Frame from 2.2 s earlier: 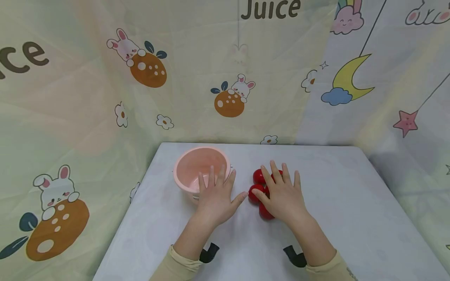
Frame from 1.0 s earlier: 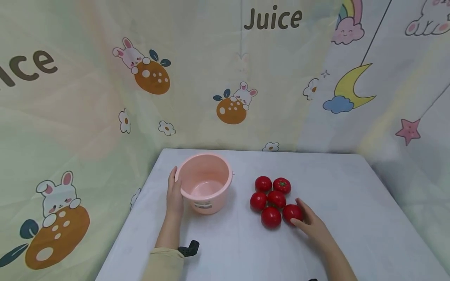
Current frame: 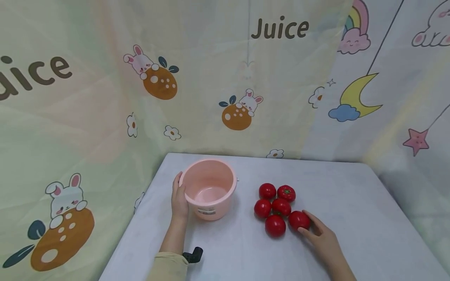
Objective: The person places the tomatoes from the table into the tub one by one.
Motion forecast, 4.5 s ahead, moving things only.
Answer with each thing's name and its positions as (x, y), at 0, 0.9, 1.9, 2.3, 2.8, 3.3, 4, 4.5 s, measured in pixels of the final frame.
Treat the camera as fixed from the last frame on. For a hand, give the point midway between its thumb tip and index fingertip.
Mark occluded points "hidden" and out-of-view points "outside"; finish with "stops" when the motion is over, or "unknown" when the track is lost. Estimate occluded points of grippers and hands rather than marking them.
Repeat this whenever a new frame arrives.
red tomato: (299, 221) (278, 188) (225, 162) (208, 167) (197, 178) (198, 184) (210, 192) (210, 192)
right hand: (302, 219) (283, 186) (230, 159) (212, 165) (199, 178) (198, 185) (196, 180) (203, 171)

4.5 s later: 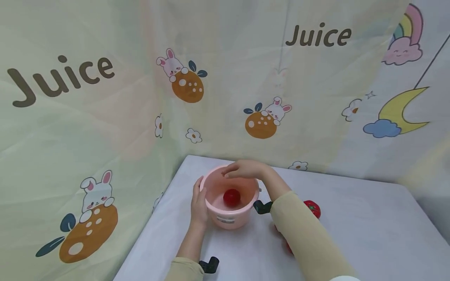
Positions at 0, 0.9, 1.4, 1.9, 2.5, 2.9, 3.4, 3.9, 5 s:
red tomato with green stem: (311, 209) (311, 209) (311, 209) (311, 209) (312, 211) (312, 210) (312, 203) (308, 188) (275, 169)
right hand: (224, 178) (288, 180) (314, 198) (318, 207) (316, 210) (318, 210) (318, 202) (315, 188) (279, 167)

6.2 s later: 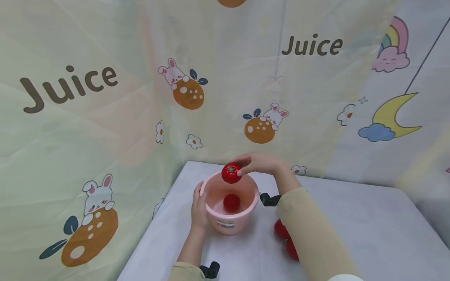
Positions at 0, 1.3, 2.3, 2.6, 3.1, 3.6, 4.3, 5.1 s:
red tomato with green stem: (231, 173) (218, 194) (232, 202) stops
right hand: (234, 171) (218, 194) (223, 181) (231, 177) (248, 176) (277, 183) (305, 201) (309, 221)

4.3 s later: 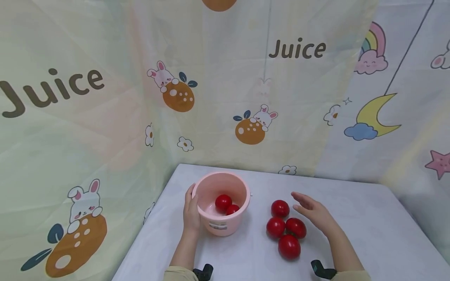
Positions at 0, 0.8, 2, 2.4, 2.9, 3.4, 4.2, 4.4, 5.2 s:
red tomato: (296, 228) (296, 228) (296, 227) (297, 225) (297, 212) (291, 194) (270, 184) (263, 181) (230, 178)
right hand: (294, 200) (299, 219) (299, 226) (300, 223) (300, 210) (294, 193) (274, 182) (266, 180) (231, 177)

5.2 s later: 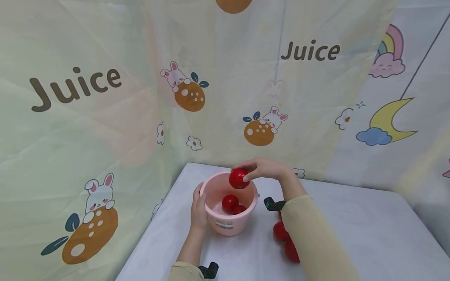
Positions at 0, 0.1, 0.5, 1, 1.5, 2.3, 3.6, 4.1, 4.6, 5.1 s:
red tomato: (238, 178) (235, 179) (227, 183) (222, 190) (222, 195) (222, 213) stops
right hand: (239, 177) (236, 177) (226, 182) (221, 190) (219, 195) (222, 188) (278, 192) (296, 223) (300, 238) (302, 247)

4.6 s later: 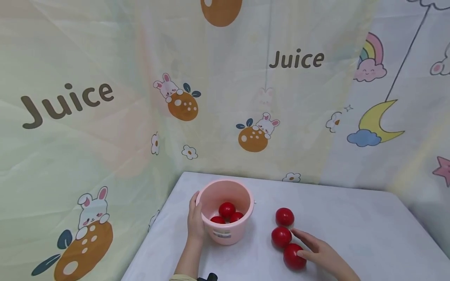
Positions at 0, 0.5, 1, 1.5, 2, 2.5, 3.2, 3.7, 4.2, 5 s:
red tomato: (295, 257) (295, 256) (295, 256) (296, 257) (298, 249) (298, 231) (290, 200) (275, 187) (252, 182) (220, 185)
right hand: (296, 242) (299, 251) (300, 255) (300, 256) (303, 246) (303, 228) (295, 199) (279, 185) (254, 178) (222, 183)

